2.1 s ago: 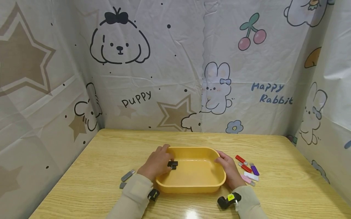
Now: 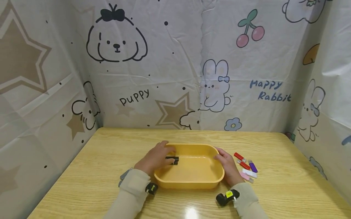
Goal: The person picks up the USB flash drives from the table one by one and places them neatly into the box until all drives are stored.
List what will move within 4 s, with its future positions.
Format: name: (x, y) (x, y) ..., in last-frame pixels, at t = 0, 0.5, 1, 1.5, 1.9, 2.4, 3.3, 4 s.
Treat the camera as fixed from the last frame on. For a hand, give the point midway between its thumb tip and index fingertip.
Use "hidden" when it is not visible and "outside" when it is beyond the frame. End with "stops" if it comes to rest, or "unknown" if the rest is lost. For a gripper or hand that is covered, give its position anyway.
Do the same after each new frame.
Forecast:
left hand: (171, 155) (164, 147) (150, 147) (145, 159) (142, 166) (141, 172) stops

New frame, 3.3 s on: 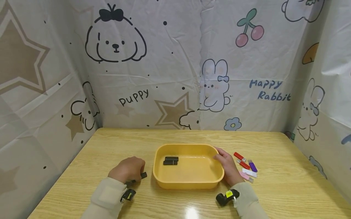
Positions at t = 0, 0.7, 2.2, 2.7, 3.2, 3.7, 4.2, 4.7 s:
black USB flash drive: (140, 176) (142, 174) (146, 148) (158, 146) (167, 149) (172, 153) (173, 157) (173, 159)
left hand: (138, 174) (138, 172) (144, 148) (156, 146) (166, 149) (169, 153) (169, 156) (169, 158)

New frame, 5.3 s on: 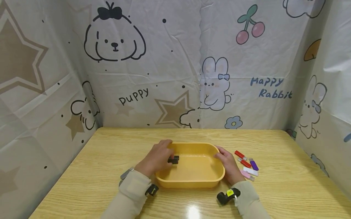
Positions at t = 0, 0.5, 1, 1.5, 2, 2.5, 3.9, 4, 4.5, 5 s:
left hand: (168, 161) (168, 163) (167, 164) (167, 164) (167, 163) (167, 162) (168, 164) (168, 164) (168, 161) (162, 154)

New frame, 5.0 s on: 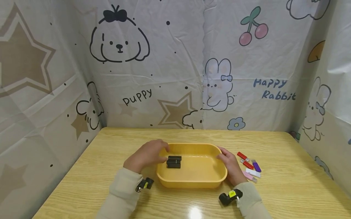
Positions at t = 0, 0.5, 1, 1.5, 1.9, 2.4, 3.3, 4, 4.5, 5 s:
gray USB flash drive: (131, 172) (131, 172) (131, 172) (131, 172) (131, 172) (131, 172) (134, 170) (135, 169) (136, 169) (136, 163)
left hand: (165, 154) (153, 151) (140, 149) (134, 154) (131, 159) (131, 165) (129, 168) unknown

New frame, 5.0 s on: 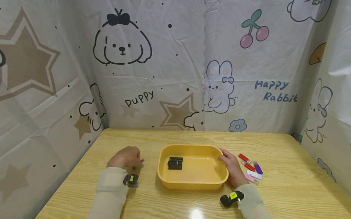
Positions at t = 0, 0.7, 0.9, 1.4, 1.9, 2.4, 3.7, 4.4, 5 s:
gray USB flash drive: (138, 163) (148, 156) (149, 154) (153, 153) (157, 152) (161, 154) (175, 163) (177, 169) (177, 172)
left hand: (135, 162) (143, 156) (146, 155) (150, 154) (155, 153) (160, 155) (171, 163) (173, 167) (172, 171)

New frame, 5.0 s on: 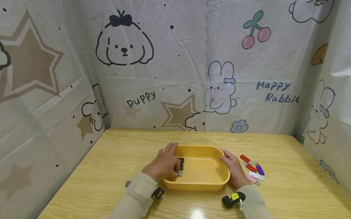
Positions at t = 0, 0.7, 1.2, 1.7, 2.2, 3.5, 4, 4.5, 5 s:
left hand: (173, 172) (173, 173) (176, 167) (176, 166) (177, 164) (171, 152) (163, 149) (148, 155) (140, 173)

